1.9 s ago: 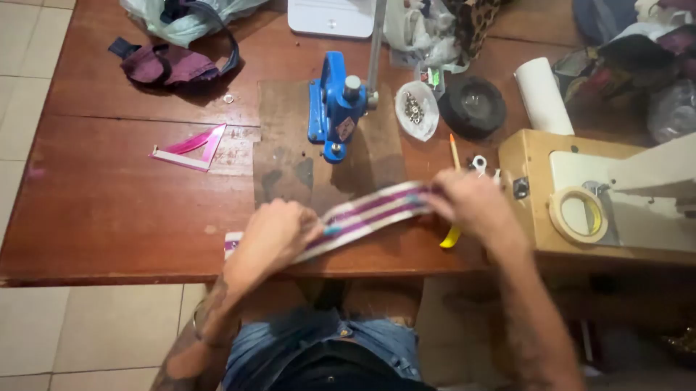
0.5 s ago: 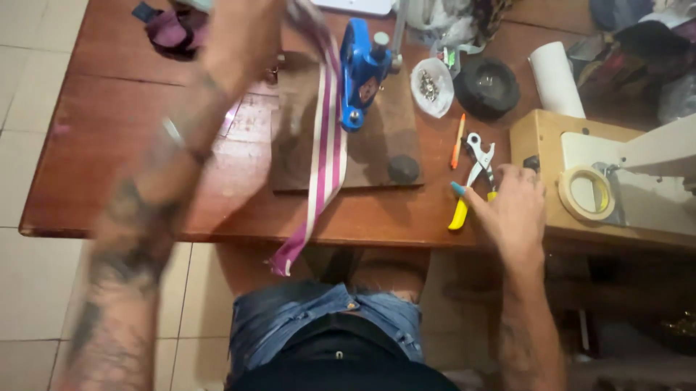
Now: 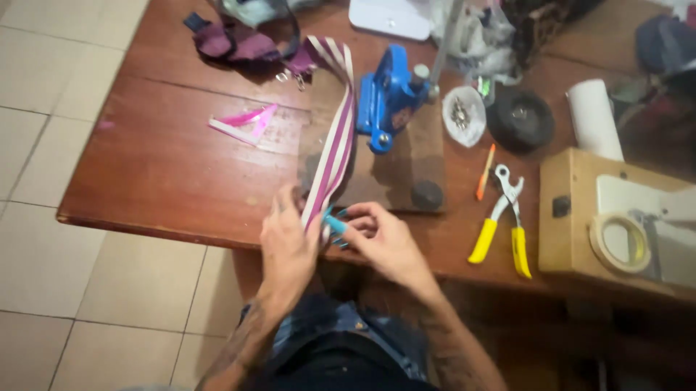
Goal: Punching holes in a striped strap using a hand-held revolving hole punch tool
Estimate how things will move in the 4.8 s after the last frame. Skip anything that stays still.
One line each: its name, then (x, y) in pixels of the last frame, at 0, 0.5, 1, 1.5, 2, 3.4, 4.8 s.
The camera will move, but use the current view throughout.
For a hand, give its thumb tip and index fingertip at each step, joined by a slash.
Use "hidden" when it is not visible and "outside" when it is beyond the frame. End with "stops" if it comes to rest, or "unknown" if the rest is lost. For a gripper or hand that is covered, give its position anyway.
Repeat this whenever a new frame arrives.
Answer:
purple and white striped strap: (341, 130) (259, 265) (345, 173) (356, 174) (367, 167) (337, 165) (355, 239)
yellow-handled revolving hole punch: (506, 215) (506, 215) (506, 215) (506, 215) (502, 262) (425, 291) (432, 293)
left hand: (320, 216)/(305, 192) (142, 364)/(151, 348) (243, 169)/(239, 168) (295, 185)/(298, 146) (357, 215)/(363, 170) (438, 238)/(457, 263) (280, 251)/(246, 251)
right hand: (340, 228)/(346, 218) (357, 156)/(344, 139) (522, 174)/(524, 172) (489, 217)/(545, 215) (482, 264)/(523, 284) (422, 315)/(376, 296) (416, 317)/(412, 314)

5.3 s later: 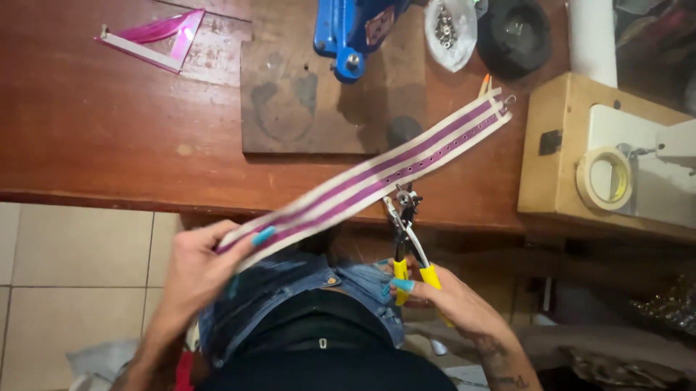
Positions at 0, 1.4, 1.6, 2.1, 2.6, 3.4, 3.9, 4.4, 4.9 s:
purple and white striped strap: (324, 206) (319, 202) (320, 204) (323, 206) (325, 219) (346, 222) stops
yellow-handled revolving hole punch: (409, 245) (398, 238) (399, 237) (398, 235) (402, 249) (405, 249) (404, 245) stops
left hand: (256, 236)/(258, 237) (259, 227)/(273, 222) (258, 232)/(270, 232) (265, 235)/(276, 236) (267, 248)/(275, 247) (358, 202)/(354, 192) stops
right hand: (396, 284)/(388, 274) (389, 281)/(372, 270) (388, 280)/(371, 267) (388, 277)/(373, 267) (390, 280)/(380, 289) (393, 276)/(384, 277) (390, 270)/(381, 274) stops

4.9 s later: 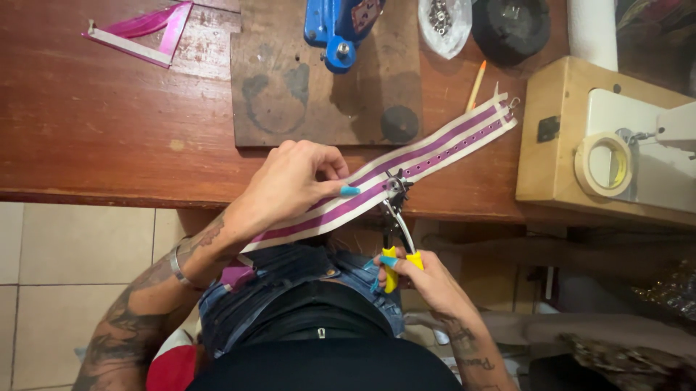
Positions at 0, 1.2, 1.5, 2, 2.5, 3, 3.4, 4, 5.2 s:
yellow-handled revolving hole punch: (397, 232) (393, 233) (393, 233) (395, 236) (393, 242) (388, 243) (389, 244) (385, 243) (383, 252)
left hand: (350, 191)/(347, 182) (351, 184)/(347, 185) (357, 183)/(347, 186) (350, 179)/(350, 183) (351, 179)/(351, 186) (351, 180)/(349, 187) (353, 181)/(349, 188) (352, 190)/(349, 189) (364, 188)/(354, 192)
right hand: (384, 258)/(378, 269) (377, 258)/(393, 280) (376, 255)/(384, 283) (369, 274)/(372, 275) (373, 276)/(364, 266) (375, 272)/(370, 289) (374, 275)/(378, 294) (364, 275)/(361, 267) (366, 282)/(358, 280)

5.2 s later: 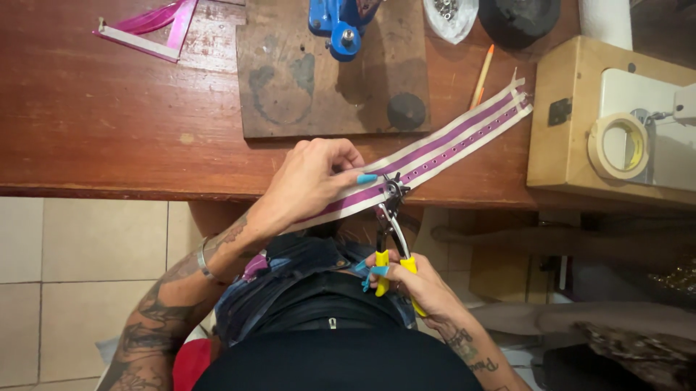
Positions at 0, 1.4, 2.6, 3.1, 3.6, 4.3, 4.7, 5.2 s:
purple and white striped strap: (348, 199) (371, 181) (408, 133) (365, 112) (331, 131) (333, 148) (316, 151) (310, 154)
yellow-handled revolving hole punch: (391, 239) (388, 240) (511, 169) (465, 173) (398, 210) (380, 219) (369, 218) (366, 218)
left hand: (371, 174)/(361, 178) (405, 199)/(372, 176) (334, 158)/(330, 170) (274, 101)/(254, 116) (230, 111)/(222, 125) (312, 182)/(322, 132) (280, 177)/(278, 137) (265, 181)/(269, 148)
right hand: (375, 268)/(367, 267) (369, 271)/(364, 264) (471, 193)/(471, 187) (446, 199)/(430, 202) (384, 238)/(369, 234) (377, 259)/(354, 249) (356, 252)/(342, 251) (362, 257)/(340, 251)

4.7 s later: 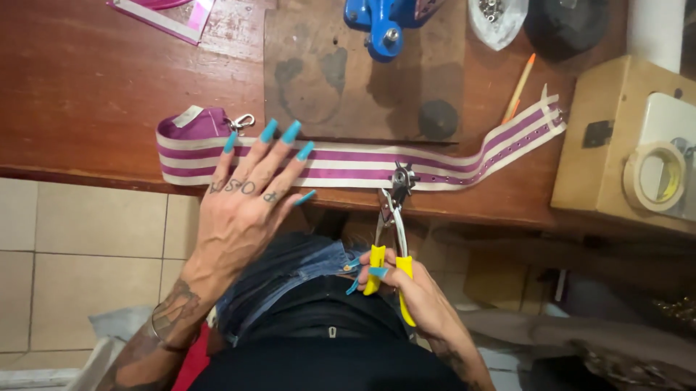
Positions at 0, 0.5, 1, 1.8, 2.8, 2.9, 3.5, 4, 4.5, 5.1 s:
purple and white striped strap: (348, 165) (341, 167) (338, 168) (333, 171) (329, 172) (329, 172) (323, 174) (312, 172) stops
yellow-handled revolving hole punch: (391, 235) (389, 234) (388, 234) (385, 240) (375, 236) (374, 239) (373, 237) (365, 236) stops
left hand: (306, 189)/(309, 147) (290, 191)/(298, 157) (290, 192)/(296, 159) (290, 190)/(296, 159) (288, 193)/(293, 160) (288, 193)/(293, 160) (275, 197)/(278, 167) (275, 197)/(273, 165) (272, 199)/(273, 166) (271, 202)/(272, 168)
right hand: (377, 270)/(360, 266) (382, 275)/(358, 265) (378, 272)/(358, 267) (358, 270)/(355, 278) (354, 271)/(346, 273) (349, 257)/(354, 283) (349, 271)/(340, 271) (351, 268)/(335, 269) (352, 272)/(337, 269) (345, 260)/(342, 275)

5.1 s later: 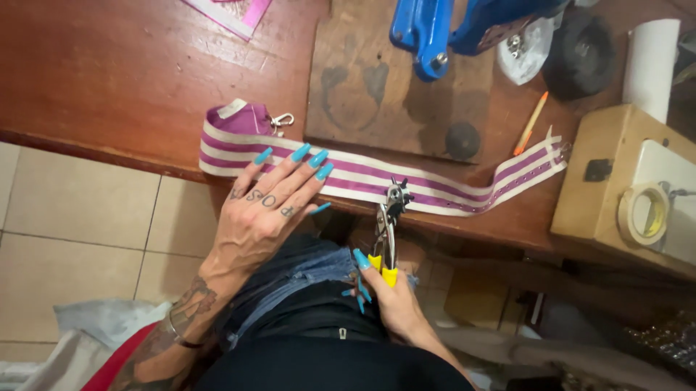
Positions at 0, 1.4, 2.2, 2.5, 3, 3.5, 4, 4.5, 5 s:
purple and white striped strap: (361, 178) (351, 177) (344, 178) (339, 176) stops
yellow-handled revolving hole punch: (385, 245) (375, 243) (370, 242) (361, 240) (362, 240) (360, 239) (362, 242) (363, 240) (353, 237)
left hand: (319, 200)/(327, 168) (311, 201)/(317, 168) (296, 202)/(302, 170) (296, 202)/(300, 169) (298, 200)/(302, 167) (298, 201)/(303, 169) (296, 202)/(301, 169) (276, 200)/(271, 167) (274, 200)/(272, 166)
right hand: (364, 265)/(359, 280) (354, 272)/(346, 280) (347, 281)/(337, 274) (339, 276)/(331, 276) (340, 274)/(332, 273) (339, 269)/(332, 278) (339, 267)/(336, 280) (337, 266)/(332, 273) (334, 272)/(321, 270)

